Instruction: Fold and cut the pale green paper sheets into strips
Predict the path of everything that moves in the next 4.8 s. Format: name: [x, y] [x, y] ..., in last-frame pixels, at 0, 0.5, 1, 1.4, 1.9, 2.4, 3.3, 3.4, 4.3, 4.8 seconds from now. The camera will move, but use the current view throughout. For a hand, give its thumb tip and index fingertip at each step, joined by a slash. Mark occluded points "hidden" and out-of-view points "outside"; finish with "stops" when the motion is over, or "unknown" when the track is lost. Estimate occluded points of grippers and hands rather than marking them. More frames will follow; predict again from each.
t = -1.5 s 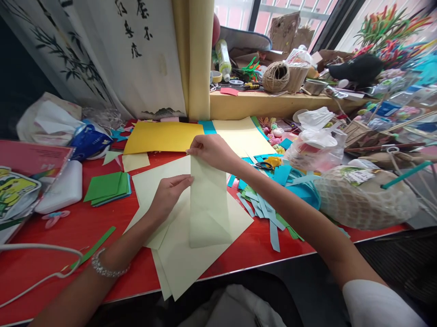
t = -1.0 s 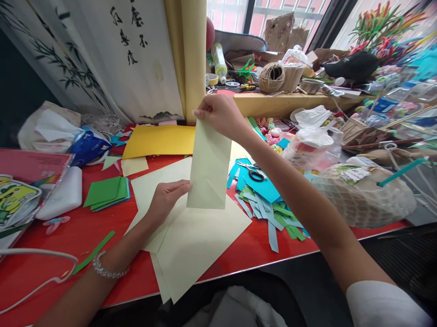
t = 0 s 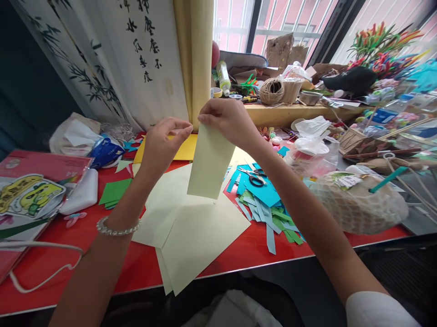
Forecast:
pale green paper sheet with a lengthwise crease: [211, 158] [206, 155] [213, 145] [221, 141] [236, 130] [216, 145] [228, 136] [225, 138] [215, 158] [233, 149]
left hand: [191, 129]/[193, 128] [200, 127]/[201, 129] [201, 145]/[205, 146] [192, 161]/[196, 161] [180, 177]/[180, 182] [219, 116]/[221, 116] [194, 156]/[196, 158] [185, 162]/[188, 165] [219, 126]/[219, 129] [211, 151]/[211, 156]
right hand: [202, 117]/[202, 123] [204, 111]/[203, 119] [216, 95]/[220, 104] [232, 89]/[237, 97] [254, 76]/[255, 85] [215, 102]/[220, 110] [246, 86]/[251, 99] [249, 87]/[253, 98] [223, 105]/[227, 114] [257, 86]/[253, 100]

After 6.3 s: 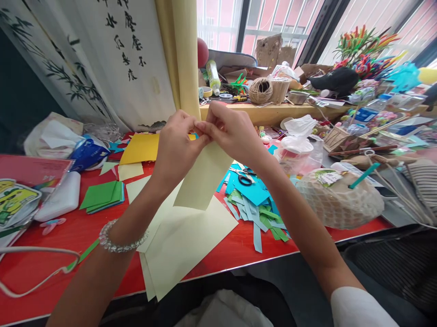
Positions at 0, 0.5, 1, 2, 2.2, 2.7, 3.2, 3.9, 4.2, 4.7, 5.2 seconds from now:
pale green paper sheet with a lengthwise crease: [206, 171] [211, 166] [221, 159] [207, 173] [216, 174] [229, 178] [221, 159] [207, 185] [212, 188] [227, 217] [213, 217]
left hand: [212, 130]/[205, 138] [213, 157]/[196, 163] [191, 232]/[180, 242] [210, 142]/[206, 148] [209, 163]/[208, 169] [196, 222]/[202, 226] [190, 217]/[203, 216] [206, 159]/[206, 160] [202, 176]/[202, 179] [212, 285]/[215, 301] [194, 185]/[192, 184]
right hand: [199, 123]/[212, 130] [216, 103]/[227, 119] [235, 108]/[240, 120] [202, 106]/[216, 122] [212, 100]/[227, 118] [227, 101]/[238, 118] [222, 110]/[230, 127] [206, 125]/[212, 139] [215, 109]/[223, 121] [202, 156]/[212, 163] [191, 172]/[200, 175]

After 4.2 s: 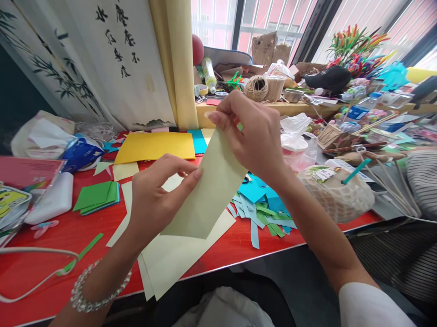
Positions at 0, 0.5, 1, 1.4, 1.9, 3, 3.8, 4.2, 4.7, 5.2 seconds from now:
pale green paper sheet with a lengthwise crease: [209, 186] [224, 215] [211, 215] [207, 213] [214, 203] [204, 217] [182, 235] [204, 204] [201, 215] [192, 213]
left hand: [199, 174]/[199, 177] [211, 282]/[214, 297] [192, 184]/[189, 183] [195, 178]/[194, 184] [201, 210]/[198, 219] [196, 177]/[195, 182] [170, 192]/[168, 198] [193, 242]/[186, 257] [189, 177]/[189, 174] [196, 173]/[195, 178]
right hand: [211, 106]/[220, 119] [199, 155]/[209, 161] [188, 171]/[197, 174] [187, 163]/[194, 169] [197, 155]/[204, 161] [188, 170]/[190, 173] [159, 176]/[167, 179] [185, 156]/[191, 162] [185, 170]/[191, 174] [190, 166]/[194, 171]

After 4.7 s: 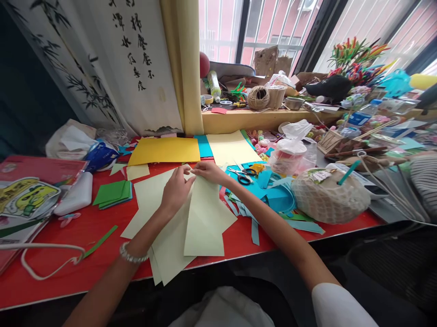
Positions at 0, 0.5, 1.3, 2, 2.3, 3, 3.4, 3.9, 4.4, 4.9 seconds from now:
pale green paper sheet with a lengthwise crease: [204, 212] [196, 210] [217, 206] [213, 210] [211, 204] [215, 190] [212, 204] [200, 204] [205, 202] [209, 198]
left hand: [195, 177]/[194, 174] [201, 173]/[199, 178] [204, 217]/[203, 226] [207, 180]/[206, 181] [208, 183]/[206, 188] [207, 276]/[203, 287] [206, 201]/[207, 201] [208, 169]/[209, 171] [209, 175]/[208, 180] [195, 197]/[193, 204]
right hand: [191, 170]/[196, 175] [195, 167]/[199, 172] [204, 165]/[209, 170] [200, 170]/[206, 175] [208, 161]/[213, 167] [220, 155]/[222, 162] [209, 163]/[214, 169] [206, 162]/[209, 168] [213, 158]/[217, 166] [218, 154]/[221, 163]

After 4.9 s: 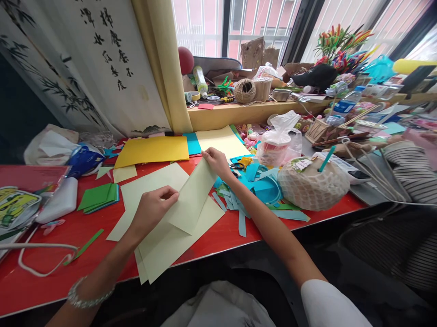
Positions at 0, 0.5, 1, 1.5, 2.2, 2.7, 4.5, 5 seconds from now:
pale green paper sheet with a lengthwise crease: [195, 194] [198, 190] [195, 191] [206, 202] [201, 197] [187, 188] [202, 223] [200, 209]
left hand: [179, 194]/[177, 201] [155, 253]/[153, 258] [186, 165]/[185, 171] [180, 172]/[183, 168] [179, 187]/[179, 193] [164, 167]/[166, 162] [186, 178]/[193, 171] [170, 175]/[168, 173]
right hand: [203, 150]/[207, 158] [202, 151]/[207, 159] [196, 150]/[198, 153] [192, 173]/[198, 179] [194, 164]/[196, 177] [205, 154]/[198, 168] [190, 178]/[184, 172] [207, 163]/[207, 167]

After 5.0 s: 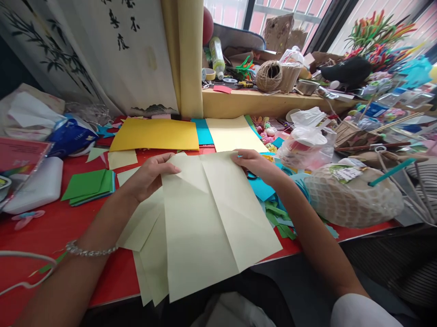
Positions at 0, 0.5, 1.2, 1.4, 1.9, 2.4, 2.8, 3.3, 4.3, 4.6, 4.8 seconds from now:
pale green paper sheet with a lengthwise crease: [217, 214] [217, 229] [214, 247] [215, 248] [215, 248] [216, 249] stops
left hand: [183, 170]/[180, 166] [193, 192]/[197, 188] [205, 192]/[204, 197] [205, 192]/[206, 196] [203, 192]/[203, 194] [203, 192]/[204, 196] [204, 193]/[204, 196] [206, 194]/[204, 197] stops
right hand: [228, 159]/[227, 163] [210, 182]/[213, 185] [208, 191]/[206, 198] stops

